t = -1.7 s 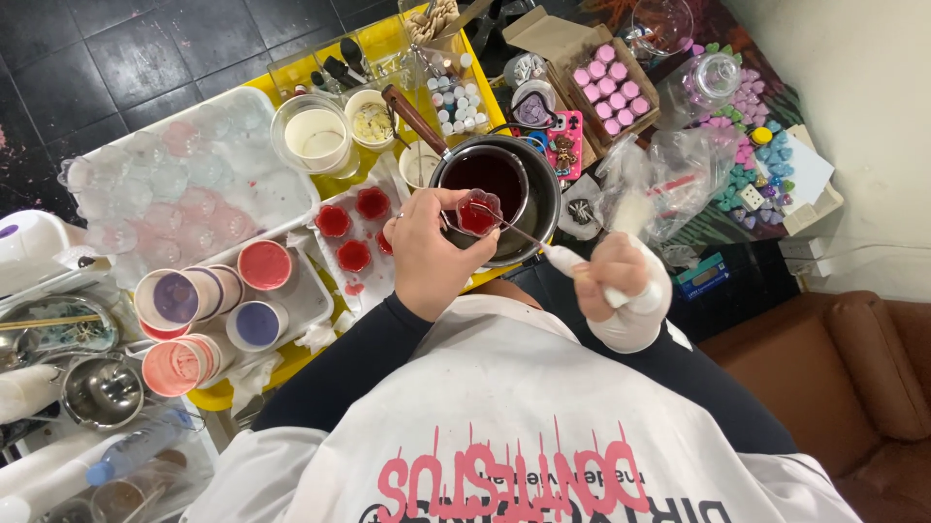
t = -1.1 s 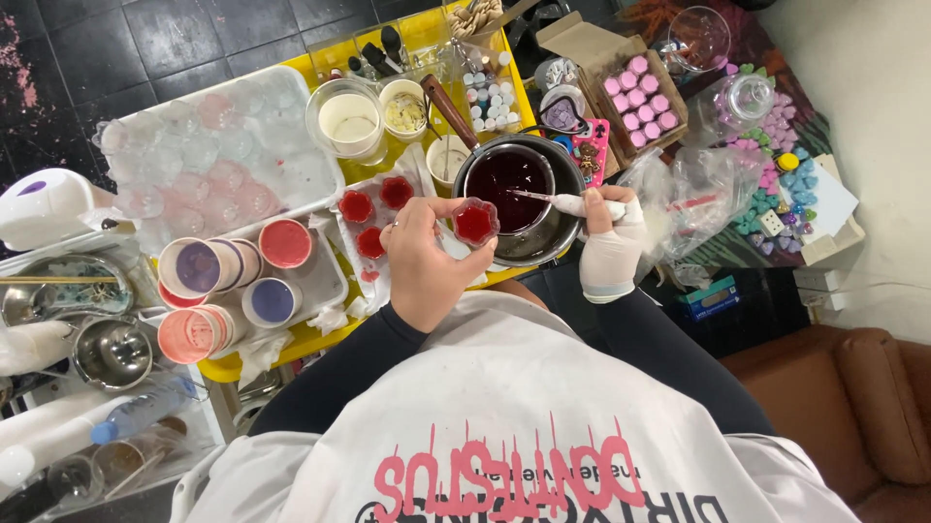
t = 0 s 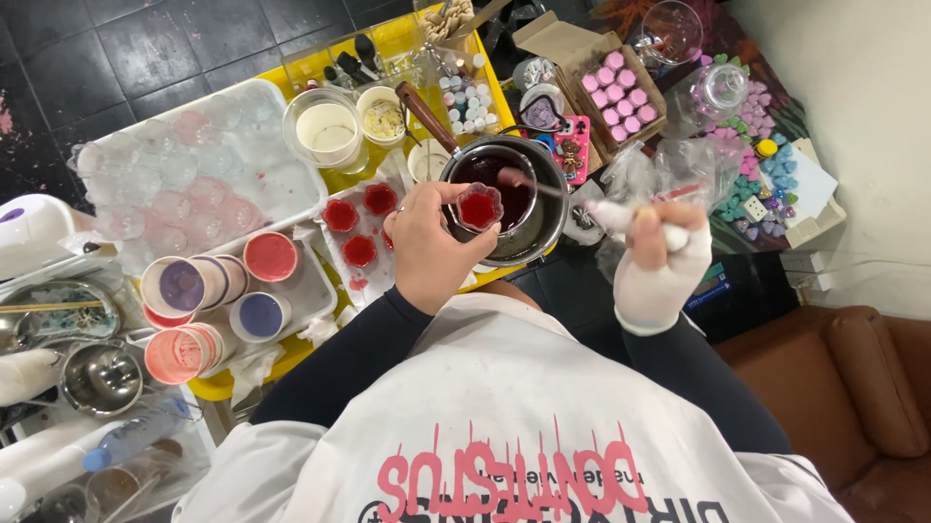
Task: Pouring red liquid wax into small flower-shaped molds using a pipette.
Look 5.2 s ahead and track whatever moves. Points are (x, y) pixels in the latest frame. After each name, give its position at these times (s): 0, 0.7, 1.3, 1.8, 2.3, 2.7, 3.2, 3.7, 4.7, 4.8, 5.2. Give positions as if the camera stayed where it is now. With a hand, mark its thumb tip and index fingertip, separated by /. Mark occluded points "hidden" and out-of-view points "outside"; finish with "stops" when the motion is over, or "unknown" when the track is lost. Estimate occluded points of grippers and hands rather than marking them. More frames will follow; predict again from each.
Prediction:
clear flower-shaped mold with red wax: (479, 208) (468, 220) (496, 216) (471, 215) (453, 219) (485, 210) (487, 207) (449, 217) (477, 205) (479, 205) (458, 214)
long metal spoon with white wrapped handle: (591, 206) (561, 189) (564, 261) (577, 192) (552, 194) (576, 207) (592, 224) (542, 196) (539, 244) (557, 238) (548, 189)
left hand: (494, 229)/(464, 197) (484, 244)/(454, 209) (510, 239)/(484, 206) (488, 238)/(458, 204) (471, 242)/(439, 208) (498, 231)/(470, 198) (502, 229)/(473, 195) (467, 239)/(435, 208) (492, 229)/(463, 197) (493, 227)/(463, 197) (477, 232)/(444, 206)
right hand: (647, 215)/(650, 217) (616, 184)/(618, 187) (583, 279)/(598, 289) (614, 193)/(620, 194) (602, 184)/(605, 187) (640, 199)/(644, 198) (648, 243)/(649, 254) (572, 184)/(573, 186) (564, 259)/(576, 266) (592, 255)/(607, 267) (578, 188)/(579, 193)

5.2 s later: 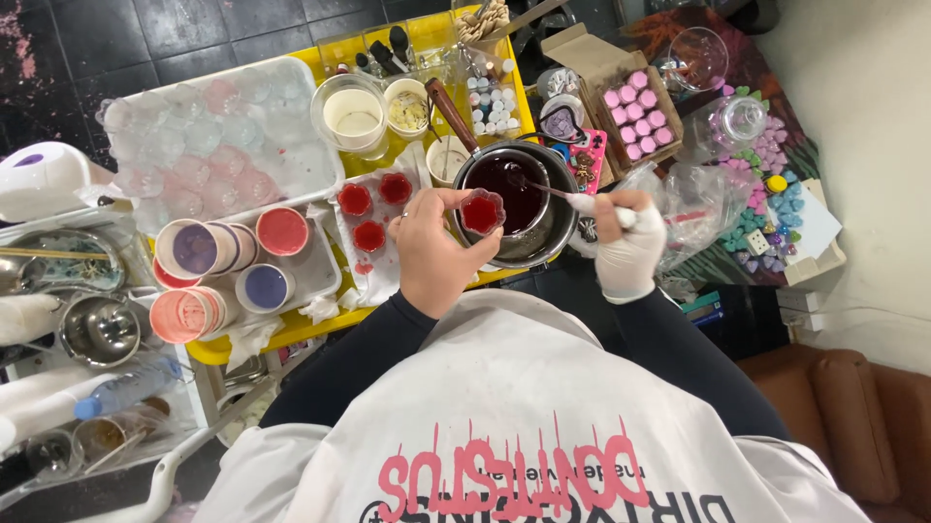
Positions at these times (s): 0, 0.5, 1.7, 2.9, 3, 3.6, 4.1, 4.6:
clear flower-shaped mold with red wax: (482, 212) (457, 223) (468, 219) (451, 224) (462, 219) (472, 214) (437, 227) (413, 242)
long metal spoon with white wrapped handle: (572, 199) (543, 193) (573, 210) (552, 201) (552, 211) (550, 235) (543, 198) (514, 202)
left hand: (497, 233)/(469, 203) (474, 245)/(445, 215) (486, 239)/(456, 208) (467, 247)/(439, 216) (475, 241)/(449, 208) (488, 237)/(457, 205) (456, 248)/(420, 218) (432, 261)/(393, 234)
right hand: (602, 202)/(603, 207) (590, 185)/(591, 187) (636, 198)/(637, 201) (611, 190)/(612, 194) (613, 201)/(612, 203) (596, 243)/(602, 241) (582, 197)/(586, 196) (559, 191)/(559, 192)

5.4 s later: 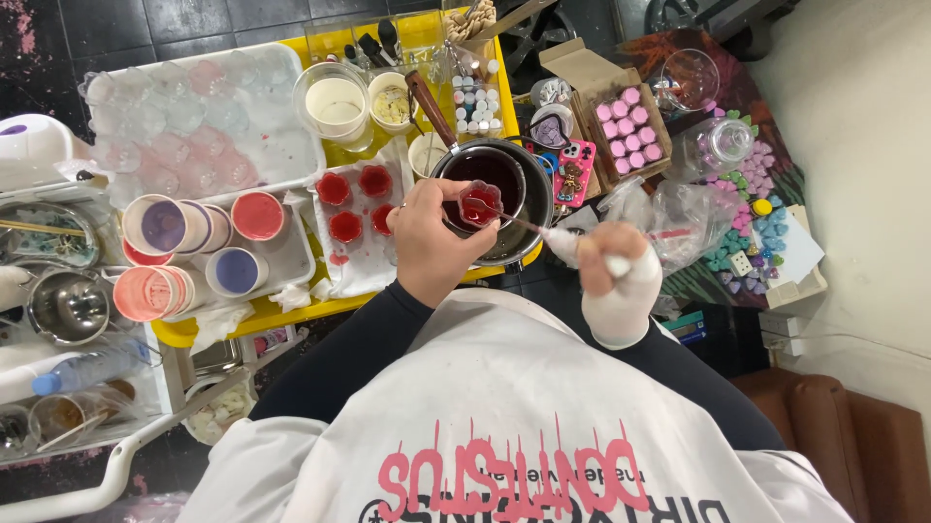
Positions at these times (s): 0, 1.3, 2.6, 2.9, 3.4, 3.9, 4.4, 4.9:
clear flower-shaped mold with red wax: (480, 203) (442, 223) (457, 220) (450, 219) (471, 206) (485, 205) (447, 217) (443, 222)
long metal spoon with white wrapped handle: (547, 235) (538, 192) (551, 186) (533, 188) (562, 205) (559, 238) (537, 194) (541, 189)
left hand: (493, 227)/(465, 194) (460, 247)/(429, 216) (473, 241)/(446, 208) (467, 241)/(440, 208) (483, 229)/(458, 196) (498, 227)/(470, 193) (463, 238)/(434, 208) (460, 244)/(429, 213)
right hand: (584, 245)/(595, 253) (589, 186)/(590, 190) (586, 184)/(590, 184) (575, 181)/(577, 182) (623, 200)/(626, 204) (594, 257)/(612, 258) (564, 190)/(565, 191) (594, 181)/(595, 183)

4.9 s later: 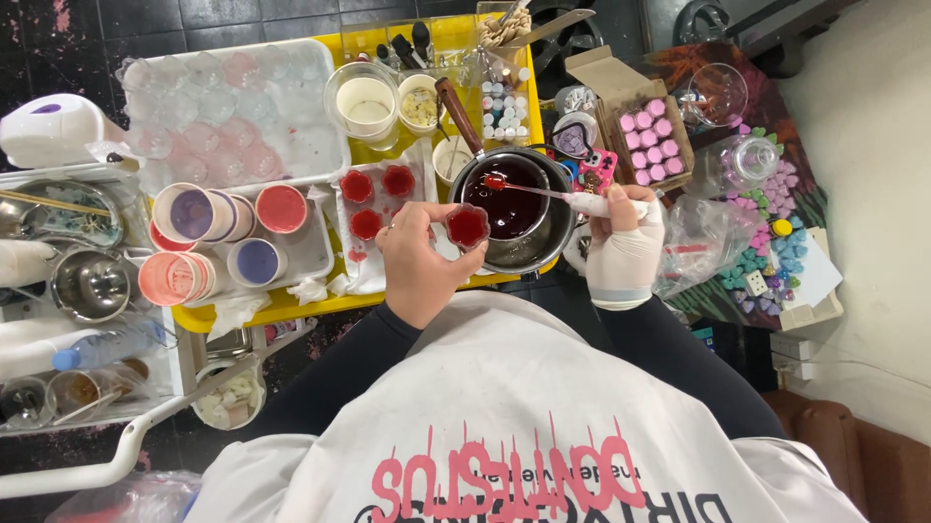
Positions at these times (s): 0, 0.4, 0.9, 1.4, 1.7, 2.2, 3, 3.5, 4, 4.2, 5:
clear flower-shaped mold with red wax: (467, 225) (488, 212) (484, 211) (458, 218) (457, 221) (496, 211) (484, 217) (465, 226) (493, 222) (498, 225) (445, 236)
long metal spoon with white wrapped handle: (566, 198) (568, 224) (576, 224) (547, 210) (552, 205) (578, 221) (586, 207) (559, 201) (574, 234) (563, 267) (542, 211)
left hand: (482, 248)/(454, 216) (499, 234)/(475, 200) (496, 237)/(469, 199) (473, 241)/(446, 207) (472, 243)/(445, 212) (507, 233)/(486, 201) (496, 240)/(471, 210) (481, 247)/(455, 216) (503, 248)/(481, 213) (508, 250)/(486, 212) (463, 259)/(433, 225)
right hand: (620, 192)/(621, 194) (618, 227)/(623, 228) (633, 233)/(638, 238) (578, 203)/(578, 206) (600, 203)/(601, 204) (635, 219)/(640, 220) (623, 207)/(623, 210) (607, 194)/(609, 193) (627, 231)/(627, 233) (585, 277)/(607, 291) (573, 202)/(576, 201)

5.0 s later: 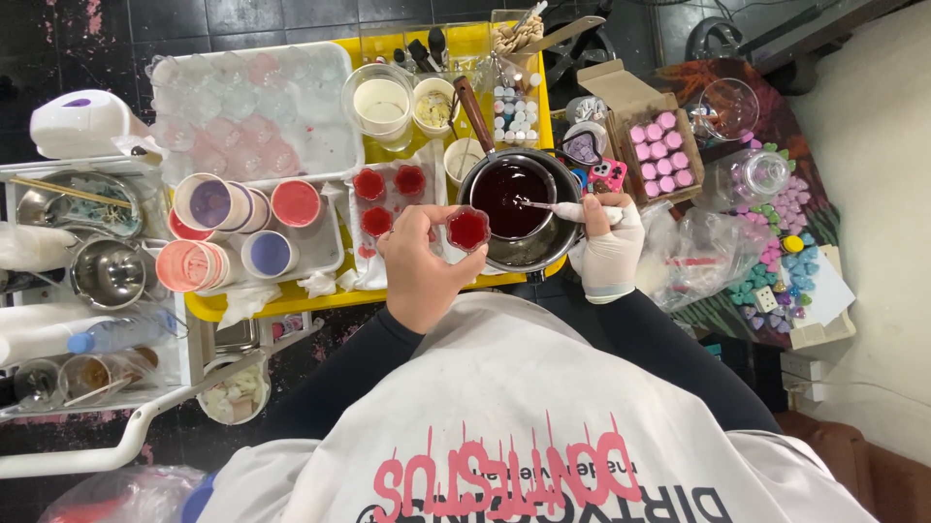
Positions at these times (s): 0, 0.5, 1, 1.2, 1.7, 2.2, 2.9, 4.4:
clear flower-shaped mold with red wax: (467, 228) (491, 234) (528, 220) (526, 217) (471, 211) (487, 220) (537, 223) (497, 220)
long metal spoon with white wrapped handle: (561, 209) (588, 209) (594, 256) (600, 254) (573, 211) (589, 204) (608, 274) (608, 242)
left hand: (483, 252)/(455, 217) (502, 257)/(482, 223) (536, 244)/(517, 208) (535, 242)/(515, 205) (486, 232)/(459, 200) (500, 243)/(478, 209) (544, 249)/(529, 210) (509, 243)/(486, 207)
right hand: (593, 201)/(595, 201) (642, 204)/(644, 209) (621, 283)/(640, 287) (625, 274)/(642, 287) (600, 205)/(603, 206) (641, 200)/(643, 204) (616, 304)/(626, 304) (628, 268)/(640, 265)

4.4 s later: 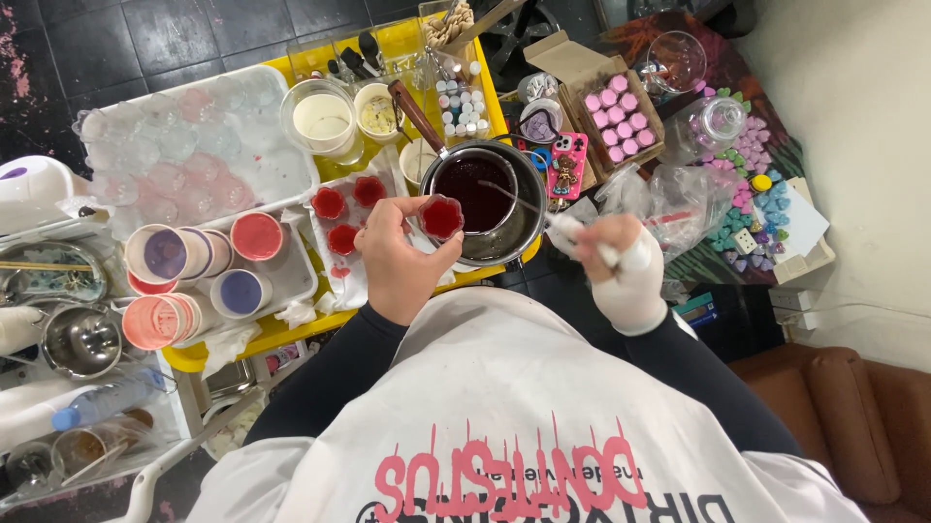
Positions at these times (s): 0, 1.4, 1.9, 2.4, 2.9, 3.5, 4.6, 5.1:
clear flower-shaped mold with red wax: (441, 216) (433, 223) (451, 218) (474, 213) (452, 204) (428, 217) (466, 211) (411, 221)
long metal spoon with white wrapped handle: (553, 219) (519, 193) (547, 192) (545, 243) (569, 188) (524, 192) (569, 209) (516, 193)
left hand: (457, 238)/(426, 206) (451, 244)/(420, 212) (466, 238)/(441, 207) (490, 236)/(464, 202) (469, 226)/(440, 193) (446, 238)/(414, 208) (481, 233)/(454, 199) (430, 238)/(396, 213)
right hand: (577, 242)/(587, 238) (561, 182)/(560, 186) (604, 183)/(605, 183) (572, 258)/(586, 265) (622, 189)/(624, 193) (567, 178)/(566, 179) (622, 217)/(626, 217) (552, 179)/(554, 181)

